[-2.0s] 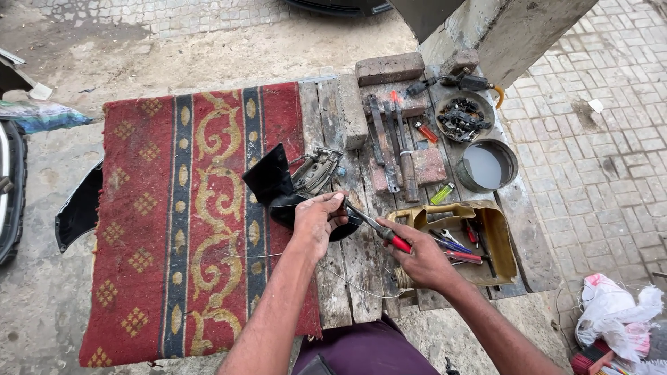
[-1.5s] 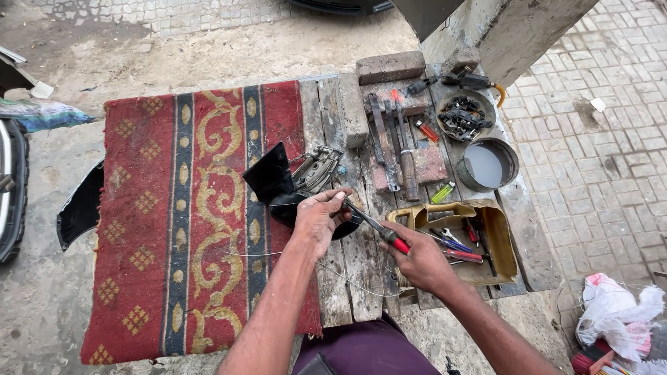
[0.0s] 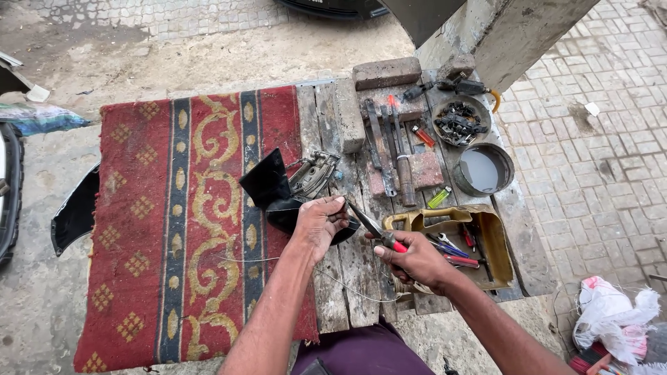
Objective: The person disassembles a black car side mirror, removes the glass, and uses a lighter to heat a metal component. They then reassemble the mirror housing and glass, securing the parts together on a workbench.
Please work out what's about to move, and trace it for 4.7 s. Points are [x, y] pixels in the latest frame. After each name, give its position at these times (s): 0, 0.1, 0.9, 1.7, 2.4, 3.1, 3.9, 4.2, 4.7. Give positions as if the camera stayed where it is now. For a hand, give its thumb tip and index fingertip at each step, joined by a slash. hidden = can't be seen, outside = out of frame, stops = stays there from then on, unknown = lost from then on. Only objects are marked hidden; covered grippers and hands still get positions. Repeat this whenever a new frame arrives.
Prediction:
black car side mirror: [293, 201] [293, 201] [305, 203] [301, 210] [313, 221] [308, 226] [308, 226] [310, 224] [317, 220]
red-handled long-nose pliers: [379, 232] [379, 232] [398, 219] [400, 214] [408, 220] [377, 227] [342, 256] [355, 242] [362, 215]
small dark metal piece: hidden hidden [365, 192] [369, 189] [379, 192] hidden hidden hidden hidden
left hand: [344, 199]/[343, 199] [342, 198]/[342, 197] [321, 197]/[270, 203] [288, 227]/[267, 211] [298, 252]/[286, 224] [294, 219]/[298, 215] [308, 213]/[314, 207] [298, 237]/[279, 225] [292, 231]/[290, 224]
right hand: [376, 249]/[383, 253] [378, 247]/[378, 244] [395, 234]/[395, 211] [394, 231]/[395, 208] [402, 236]/[405, 214] [374, 236]/[371, 248] [337, 262]/[344, 281] [347, 247]/[343, 260] [355, 231]/[358, 243]

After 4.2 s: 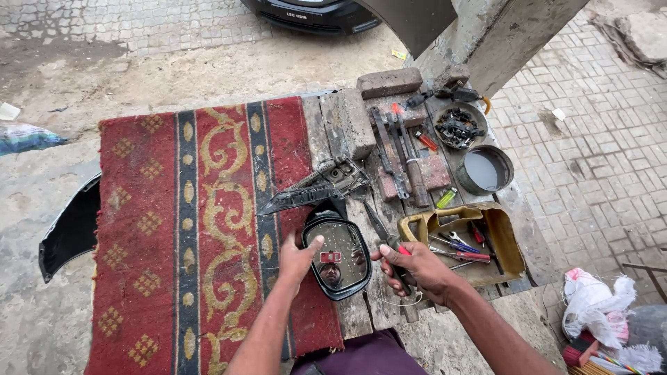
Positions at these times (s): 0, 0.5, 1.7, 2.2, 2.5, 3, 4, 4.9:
black car side mirror: [329, 229] [336, 226] [345, 219] [359, 217] [358, 215] [357, 215] [363, 221] [330, 230]
red-handled long-nose pliers: [390, 241] [392, 215] [378, 156] [368, 154] [370, 152] [373, 152] [383, 156] [403, 211]
left hand: [322, 242]/[298, 232] [314, 237]/[310, 230] [348, 207]/[317, 231] [364, 203]/[326, 230] [361, 199]/[325, 225] [362, 198]/[329, 219] [370, 211]/[338, 226] [320, 262]/[308, 230]
right hand: [384, 246]/[379, 260] [386, 231]/[390, 242] [368, 185]/[375, 181] [352, 179]/[365, 176] [356, 172]/[366, 173] [361, 174]/[370, 173] [362, 172]/[379, 176] [395, 218]/[397, 232]

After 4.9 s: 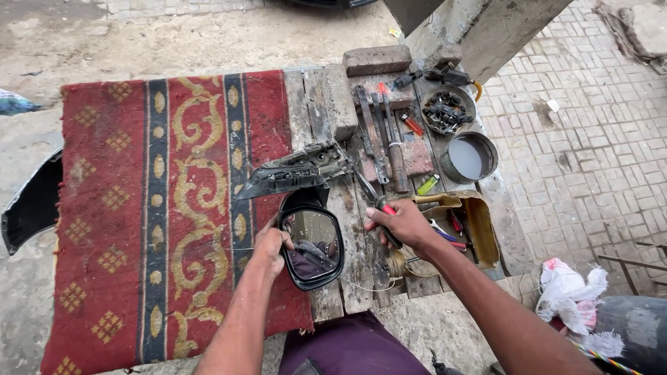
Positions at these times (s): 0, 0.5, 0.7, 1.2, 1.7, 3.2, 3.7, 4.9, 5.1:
black car side mirror: [306, 217] [309, 213] [324, 210] [334, 208] [337, 207] [325, 202] [325, 202] [315, 205] [315, 205]
red-handled long-nose pliers: [377, 201] [378, 201] [384, 195] [397, 187] [403, 184] [419, 141] [422, 122] [415, 103] [417, 102]
left hand: [293, 249]/[284, 216] [287, 224]/[272, 211] [306, 189]/[304, 188] [353, 157]/[350, 146] [360, 153]/[357, 147] [291, 186]/[276, 161] [275, 188]/[238, 165] [276, 180]/[268, 186] [276, 179]/[269, 185]
right hand: [368, 209]/[370, 223] [378, 197]/[370, 221] [385, 194]/[378, 219] [394, 194]/[404, 220] [402, 201]/[401, 209] [419, 156]/[429, 146] [427, 132]/[430, 121] [419, 113]/[421, 101] [422, 112]/[424, 100]

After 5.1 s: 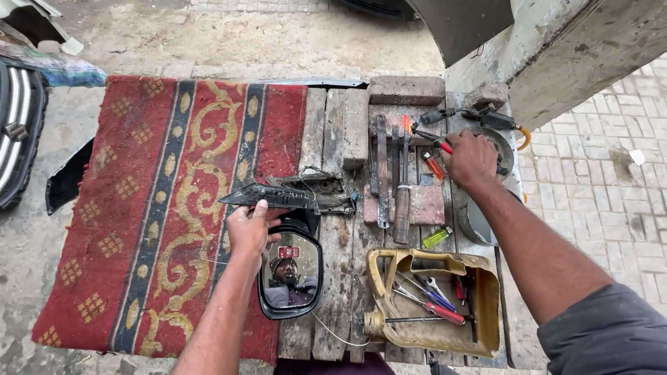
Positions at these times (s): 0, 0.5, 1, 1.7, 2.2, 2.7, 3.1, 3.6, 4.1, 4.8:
right hand: [441, 155]/[448, 142] [441, 155]/[447, 142] [441, 156]/[447, 141] [440, 154]/[446, 141] [437, 143]/[433, 155] [436, 147]/[431, 160] [440, 145]/[432, 158] [438, 145]/[432, 158] [437, 154]/[445, 142] [435, 148]/[444, 137]

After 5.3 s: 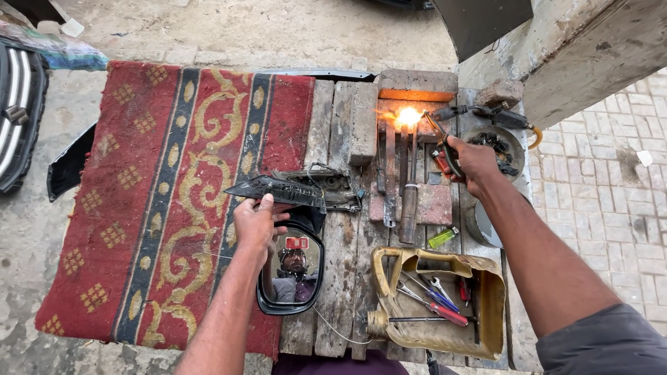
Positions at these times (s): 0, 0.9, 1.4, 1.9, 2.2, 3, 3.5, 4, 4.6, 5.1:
red-handled long-nose pliers: [445, 143] [399, 182] [383, 222] [387, 238] [387, 240] [384, 236] [326, 257] [309, 265] [295, 255] [283, 241]
small dark metal piece: [424, 114] [375, 138] [370, 179] [367, 212] [363, 216] [363, 202] [316, 205] hidden hidden hidden
left hand: [265, 199]/[266, 201] [264, 195]/[274, 206] [282, 222]/[284, 232] [267, 218]/[272, 221] [268, 220]/[272, 223] [272, 221]/[275, 223] [286, 232]/[289, 240] [314, 250]/[306, 270] [303, 267]/[298, 263] [279, 266]/[275, 260]
right hand: [451, 139]/[448, 152] [392, 195]/[410, 183] [373, 239]/[400, 219] [381, 252]/[393, 229] [384, 253]/[396, 231] [381, 249]/[392, 228] [330, 264]/[328, 263] [321, 264]/[307, 264] [301, 281]/[296, 268] [399, 221]/[419, 213]

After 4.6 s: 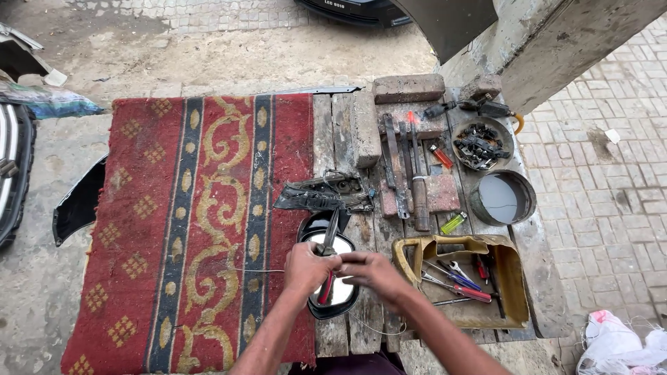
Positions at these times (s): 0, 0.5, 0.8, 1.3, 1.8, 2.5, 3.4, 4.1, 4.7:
red-handled long-nose pliers: [327, 250] [314, 239] stops
wooden-handled soldering iron rod: [419, 180] [421, 178] [426, 175] [428, 180] [411, 214] [416, 223] [430, 210] [418, 213] [418, 212]
left hand: [337, 260]/[331, 257] [314, 263]/[307, 259] [312, 262]/[306, 258] [317, 262]/[311, 255] [320, 260]/[314, 253] [321, 261]/[313, 257] stops
right hand: [339, 272]/[331, 262] [414, 210]/[430, 201] [406, 206]/[424, 197] [436, 222]/[442, 212] [424, 245]/[425, 239] [440, 253]/[441, 229] [446, 226]/[444, 204] [436, 225]/[431, 202] [439, 225]/[431, 201]

